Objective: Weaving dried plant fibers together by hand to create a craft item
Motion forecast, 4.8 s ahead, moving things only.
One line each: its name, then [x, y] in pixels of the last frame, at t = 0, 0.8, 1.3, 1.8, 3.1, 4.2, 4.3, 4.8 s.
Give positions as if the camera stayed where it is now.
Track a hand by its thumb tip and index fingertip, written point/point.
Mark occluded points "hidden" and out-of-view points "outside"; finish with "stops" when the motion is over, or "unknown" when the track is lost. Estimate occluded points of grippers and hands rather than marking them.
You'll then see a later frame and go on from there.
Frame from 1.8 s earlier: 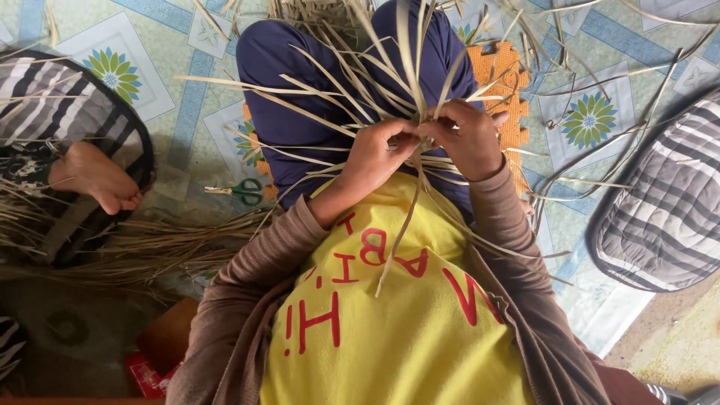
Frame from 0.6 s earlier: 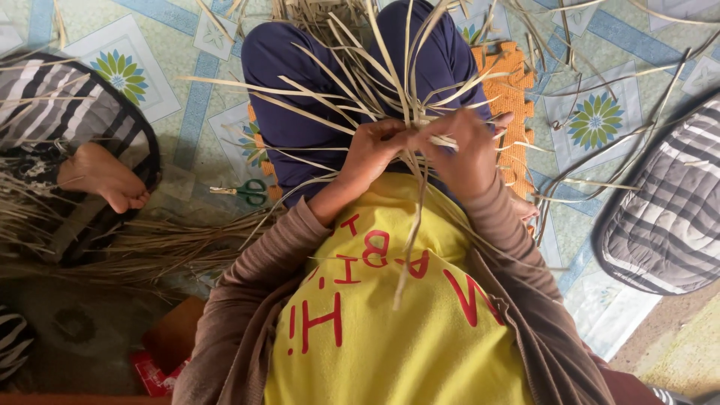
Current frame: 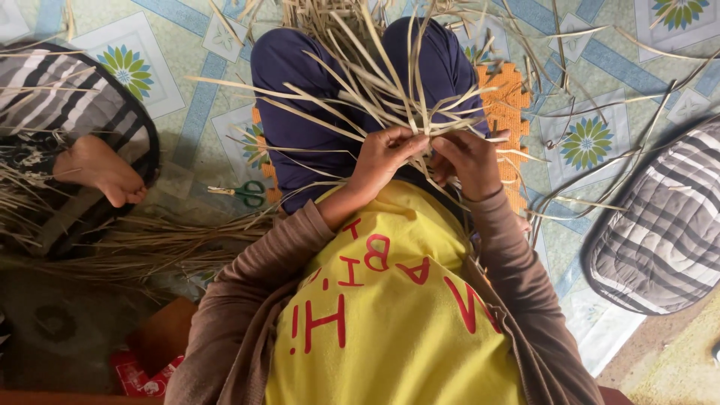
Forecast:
left hand: [429, 141]/[425, 141] [412, 127]/[415, 151] [395, 142]/[397, 135] [422, 141]/[424, 143] [424, 143]/[433, 140] [427, 145]/[429, 139] stops
right hand: [442, 140]/[440, 139] [413, 159]/[425, 135] [418, 154]/[423, 132] [441, 135]/[443, 129] [445, 150]/[436, 153] [435, 151]/[444, 146] [436, 159]/[440, 155] [453, 189]/[427, 179]

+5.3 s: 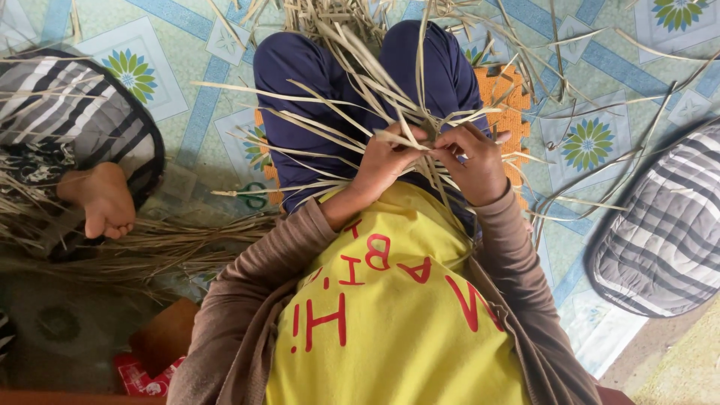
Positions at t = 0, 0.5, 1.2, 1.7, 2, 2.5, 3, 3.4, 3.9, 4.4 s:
left hand: [427, 147]/[424, 139] [416, 141]/[416, 138] [420, 133]/[418, 136] [427, 137]/[427, 138] [423, 140]/[427, 141] [432, 146]/[434, 144] [427, 142]/[430, 137] [431, 140]/[429, 132] [444, 154]/[432, 135] [420, 131]/[421, 135]
right hand: [433, 147]/[435, 144] [433, 149]/[436, 129] [443, 149]/[437, 129] [439, 129]/[441, 125] [441, 151]/[437, 154] [443, 116]/[435, 122] [445, 147]/[454, 144] [486, 147]/[454, 135] [429, 120]/[436, 113] [438, 140]/[440, 136]

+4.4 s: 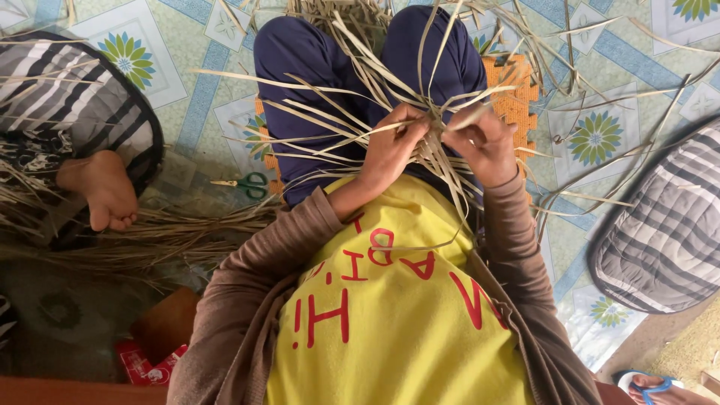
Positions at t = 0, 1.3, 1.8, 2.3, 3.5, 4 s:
woven piece of dried plant strips: [433, 130] [432, 137] [426, 140] [422, 139] [422, 122] [427, 129]
left hand: [425, 122]/[426, 126] [408, 116]/[406, 116] [352, 161]/[337, 162] [406, 130]/[395, 132] [388, 143]/[387, 129] [425, 143]/[425, 143]
right hand: [444, 131]/[446, 128] [502, 180]/[504, 174] [464, 159]/[480, 130] [416, 168]/[433, 155] [426, 151]/[426, 148] [430, 160]/[427, 156]

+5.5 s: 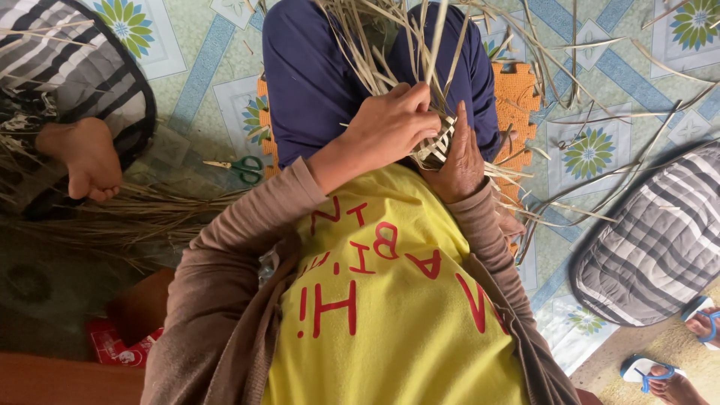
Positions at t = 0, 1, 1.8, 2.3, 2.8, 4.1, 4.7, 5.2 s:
left hand: [434, 123]/[429, 124] [412, 147]/[405, 150] [421, 134]/[417, 140] [420, 139]/[421, 138] [426, 140]/[428, 139] [425, 144]/[433, 132] [431, 139]/[436, 141] [433, 137]/[435, 137]
right hand: [417, 154]/[465, 102] [417, 153]/[467, 99] [421, 149]/[470, 95] [422, 152]/[471, 97] [449, 137]/[453, 112] [441, 122]/[449, 129] [441, 120]/[442, 121] [448, 138]/[443, 140]

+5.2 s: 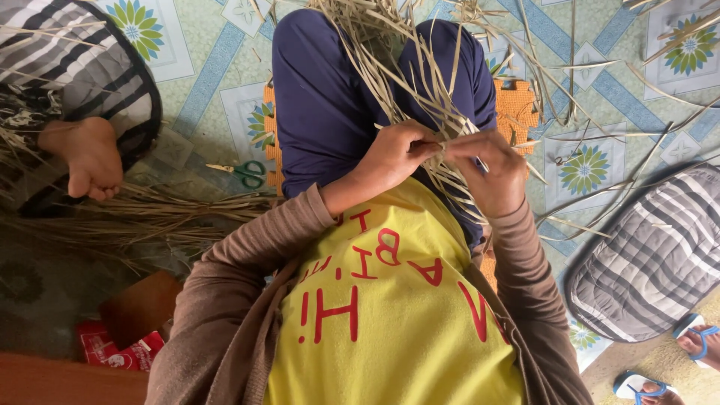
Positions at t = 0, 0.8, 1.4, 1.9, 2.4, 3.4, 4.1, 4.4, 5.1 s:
right hand: [453, 148]/[448, 150] [454, 171]/[442, 172] [469, 126]/[463, 122] [450, 142]/[456, 136] [452, 127]/[456, 128] [454, 159]/[456, 158] [463, 120]/[466, 127] [420, 218]/[416, 213] [459, 167]/[462, 165]

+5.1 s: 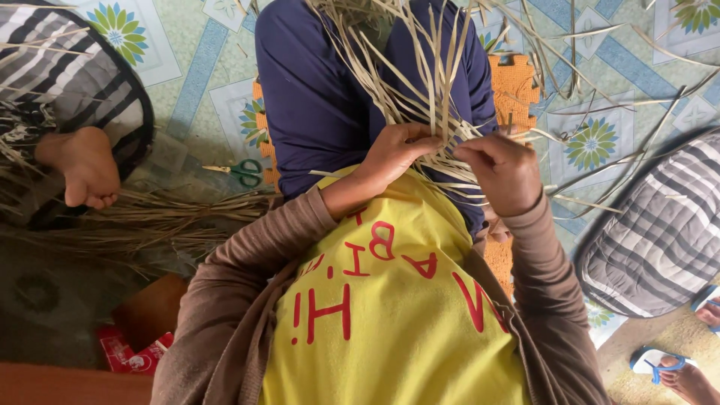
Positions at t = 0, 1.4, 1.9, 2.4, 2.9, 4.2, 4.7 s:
left hand: [438, 141]/[442, 142] [367, 149]/[386, 130] [421, 132]/[415, 136] [430, 145]/[424, 145] [427, 147]/[427, 147] [434, 145]/[436, 143] [429, 146]/[437, 145]
right hand: [453, 153]/[457, 151] [431, 153]/[443, 134] [424, 154]/[437, 135] [427, 155]/[448, 143] [433, 140]/[442, 133] [436, 172]/[432, 176] [446, 159]/[440, 163]

